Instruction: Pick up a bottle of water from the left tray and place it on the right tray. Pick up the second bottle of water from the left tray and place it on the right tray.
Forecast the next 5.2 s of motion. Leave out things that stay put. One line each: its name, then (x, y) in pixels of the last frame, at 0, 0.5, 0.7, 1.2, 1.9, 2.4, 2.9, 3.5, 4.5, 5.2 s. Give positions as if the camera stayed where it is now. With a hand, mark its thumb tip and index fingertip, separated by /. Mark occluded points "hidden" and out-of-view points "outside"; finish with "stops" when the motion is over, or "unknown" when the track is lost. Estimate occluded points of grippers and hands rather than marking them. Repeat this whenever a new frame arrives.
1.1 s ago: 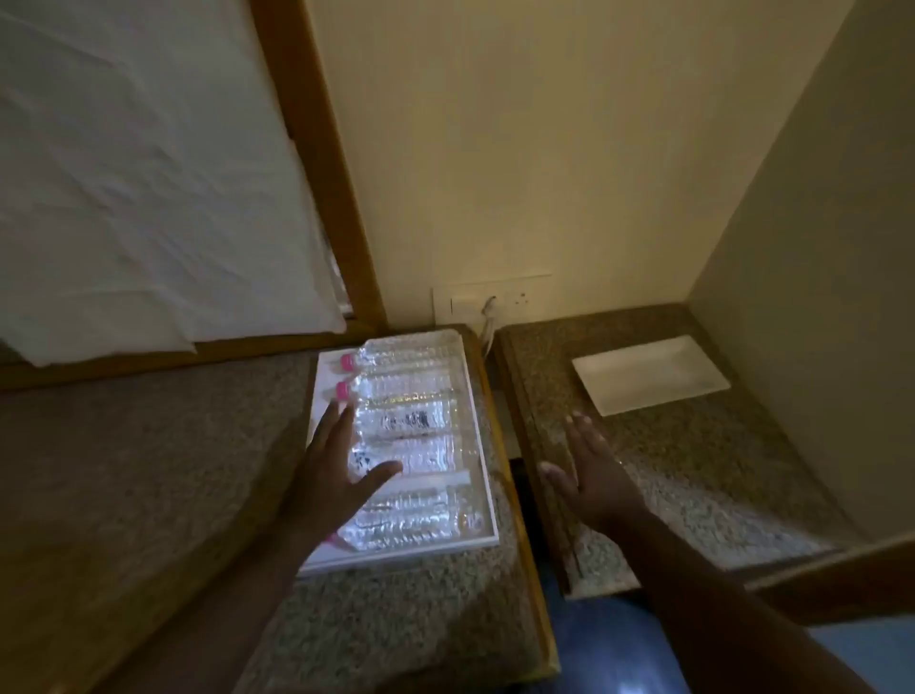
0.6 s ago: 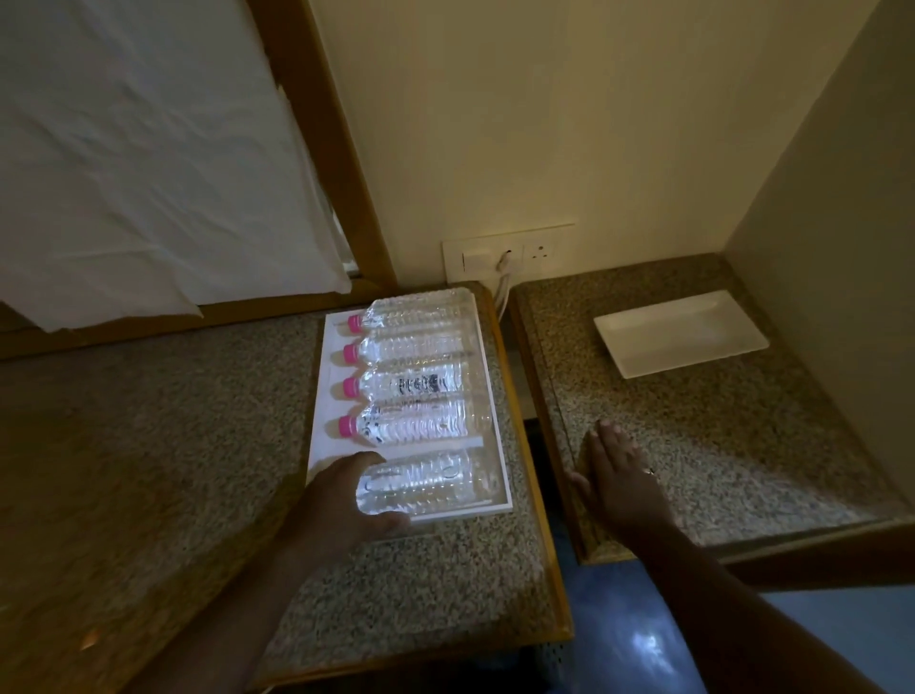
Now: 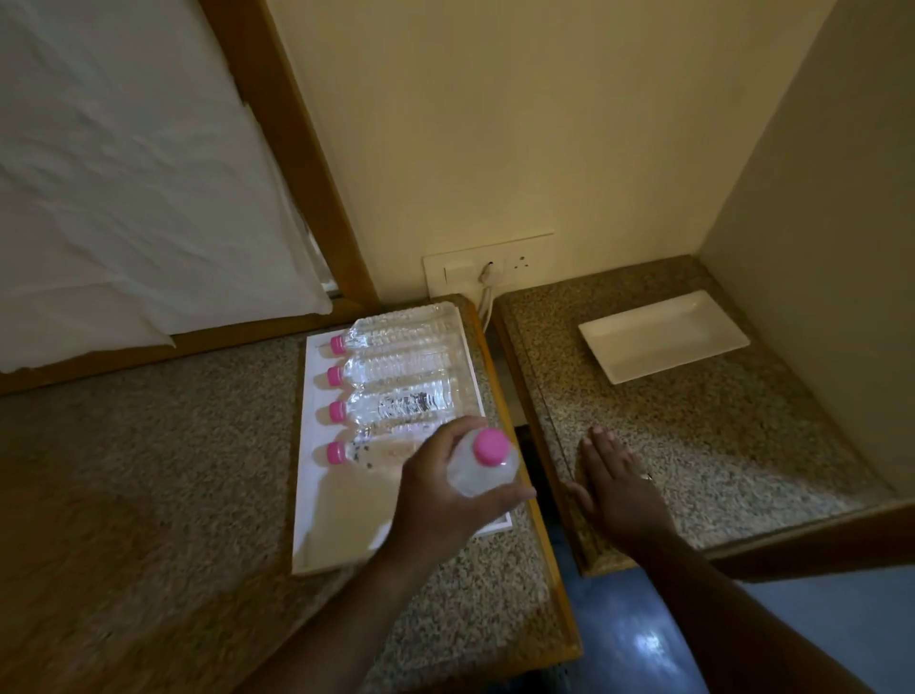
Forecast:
clear water bottle with pink cap: (480, 465) (478, 394) (573, 295) (732, 277) (744, 288) stops
clear water bottle with pink cap: (393, 448) (393, 448) (393, 448) (393, 448) (393, 448) (393, 448) (393, 448) (407, 405) (637, 291) (716, 287)
left hand: (530, 492)/(487, 422) (524, 397)/(472, 354) (625, 287)/(561, 248) (782, 282)/(722, 249) (792, 297)/(742, 254) (579, 397)/(538, 345) (397, 482)/(367, 430) (425, 428)/(403, 372) (651, 287)/(611, 263) (738, 296)/(701, 262)
right hand: (567, 478)/(589, 453) (604, 464)/(624, 432) (645, 450)/(662, 414) (655, 450)/(672, 413) (657, 449)/(674, 410) (607, 460)/(620, 421) (542, 461)/(556, 434) (544, 461)/(557, 434) (663, 455)/(670, 420) (680, 444)/(700, 405)

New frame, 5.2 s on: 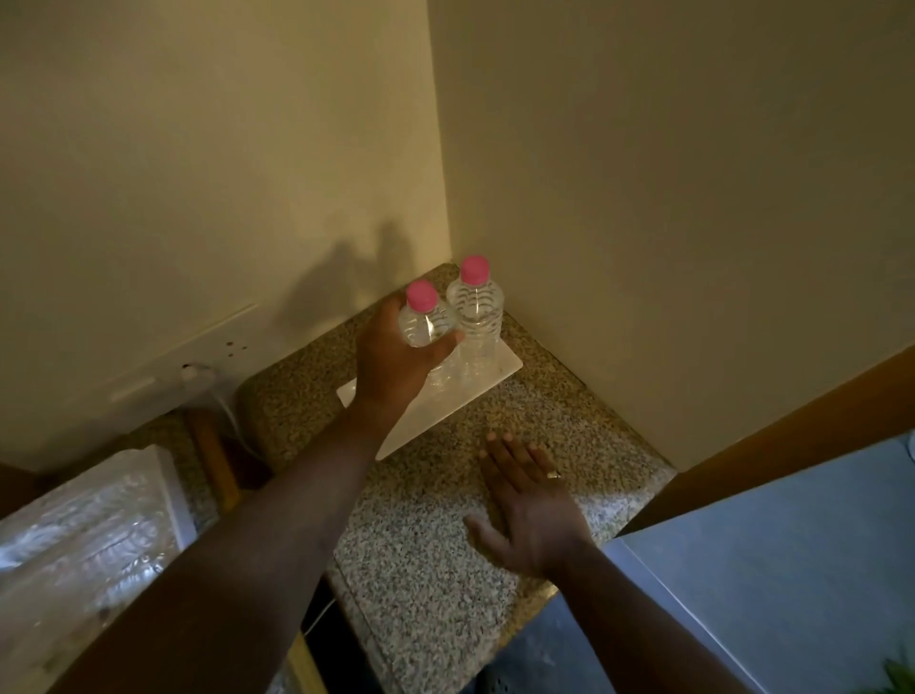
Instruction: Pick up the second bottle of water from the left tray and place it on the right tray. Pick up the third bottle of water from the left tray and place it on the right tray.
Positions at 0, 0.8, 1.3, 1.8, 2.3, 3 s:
clear water bottle with pink cap: (93, 615) (93, 615) (93, 615) (47, 676) outside (274, 404)
left hand: (462, 332)/(418, 299) (342, 511)/(295, 447) outside/(40, 640) outside (41, 647)/outside (299, 405)/(251, 359)
right hand: (470, 512)/(484, 447) (403, 559)/(422, 482) (322, 610)/(350, 542) (327, 608)/(349, 540) (324, 607)/(347, 541) (387, 578)/(403, 512)

